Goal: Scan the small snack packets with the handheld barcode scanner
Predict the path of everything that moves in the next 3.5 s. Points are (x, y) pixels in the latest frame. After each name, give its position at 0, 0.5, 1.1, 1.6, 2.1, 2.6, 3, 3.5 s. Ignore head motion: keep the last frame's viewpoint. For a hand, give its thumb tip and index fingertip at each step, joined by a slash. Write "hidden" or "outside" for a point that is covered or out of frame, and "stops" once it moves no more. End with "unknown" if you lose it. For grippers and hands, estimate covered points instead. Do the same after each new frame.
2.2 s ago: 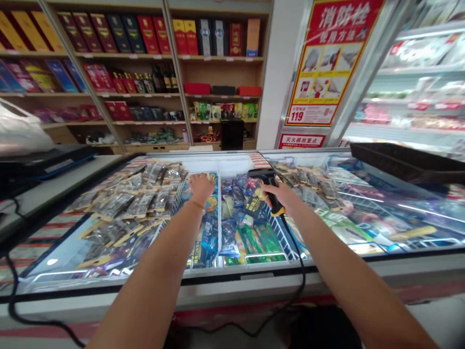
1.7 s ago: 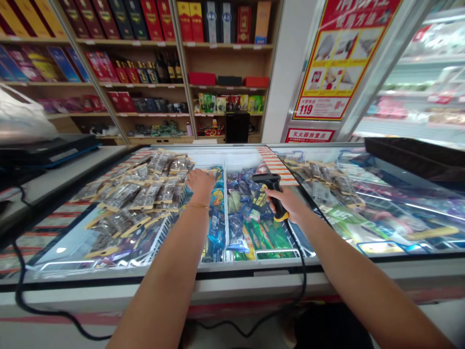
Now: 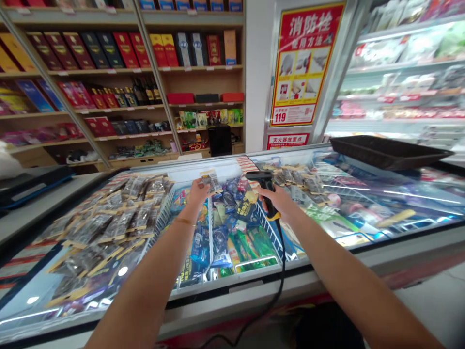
black and yellow barcode scanner: (265, 186) (343, 178) (295, 178) (254, 194) (254, 195) (251, 197) (247, 201) (244, 203)
small clear and tan snack packet: (209, 181) (280, 170) hidden hidden hidden hidden hidden hidden
small clear and tan snack packet: hidden hidden hidden hidden hidden (196, 176) (210, 186) (210, 186)
left hand: (209, 185)/(204, 181) (288, 169)/(279, 163) (245, 172)/(243, 167) (152, 181)/(142, 176) (149, 185)/(135, 178) (203, 177)/(193, 178) (216, 187)/(211, 186) (213, 186)/(211, 185)
right hand: (254, 190)/(262, 192) (331, 178)/(336, 179) (286, 179)/(290, 180) (244, 194)/(251, 197) (244, 198)/(250, 199) (242, 202)/(248, 202) (239, 207)/(246, 206) (236, 212)/(243, 209)

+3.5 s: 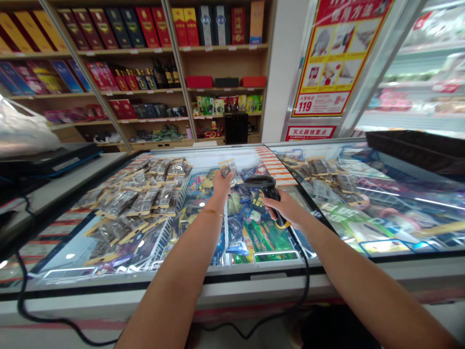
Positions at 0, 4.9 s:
black and yellow barcode scanner: (268, 192) (279, 185)
right hand: (259, 200)/(266, 198) (270, 190)/(275, 190)

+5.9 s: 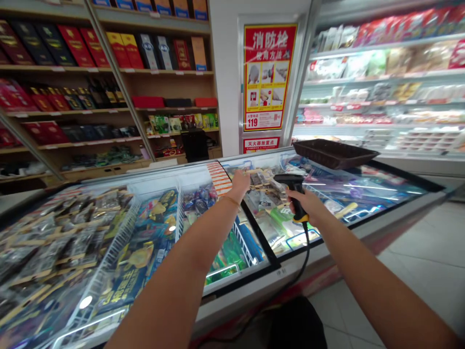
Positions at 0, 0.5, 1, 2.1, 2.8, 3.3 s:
black and yellow barcode scanner: (295, 190) (218, 196) (206, 207) (204, 209) (201, 210) (229, 197)
small clear and tan snack packet: hidden hidden hidden (177, 192) (179, 192) (187, 189)
right hand: (283, 191)/(288, 192) (209, 199)/(215, 199) (198, 211)/(203, 211) (193, 216)/(202, 214) (191, 219)/(200, 216) (219, 200)/(227, 201)

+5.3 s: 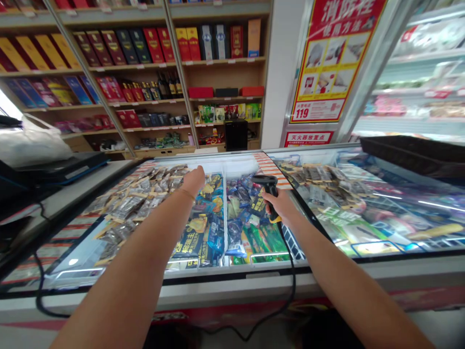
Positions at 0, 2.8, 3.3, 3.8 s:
black and yellow barcode scanner: (269, 190) (322, 179) (264, 188) (264, 195)
left hand: (204, 177)/(201, 174) (268, 164)/(264, 159) (201, 186)/(194, 179) unknown
right hand: (259, 193)/(265, 193) (308, 181)/(315, 183) (255, 191)/(260, 192) (255, 198)/(260, 198)

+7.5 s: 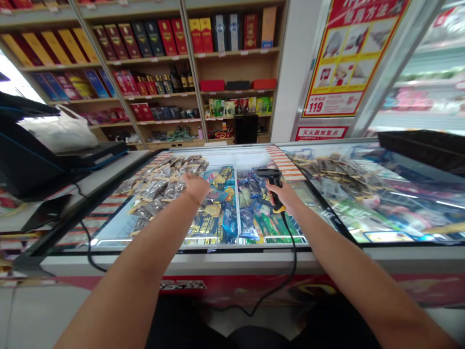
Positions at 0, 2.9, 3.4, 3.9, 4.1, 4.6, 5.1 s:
black and yellow barcode scanner: (272, 182) (385, 175) (365, 175) (287, 175) (277, 181) (283, 182) (277, 184)
small clear and tan snack packet: hidden hidden hidden hidden hidden (238, 183) (237, 168)
right hand: (264, 185)/(268, 185) (368, 177)/(375, 178) (349, 176)/(355, 177) (278, 178)/(284, 179) (268, 182)/(273, 183) (273, 184)/(278, 185) (270, 190)/(274, 189)

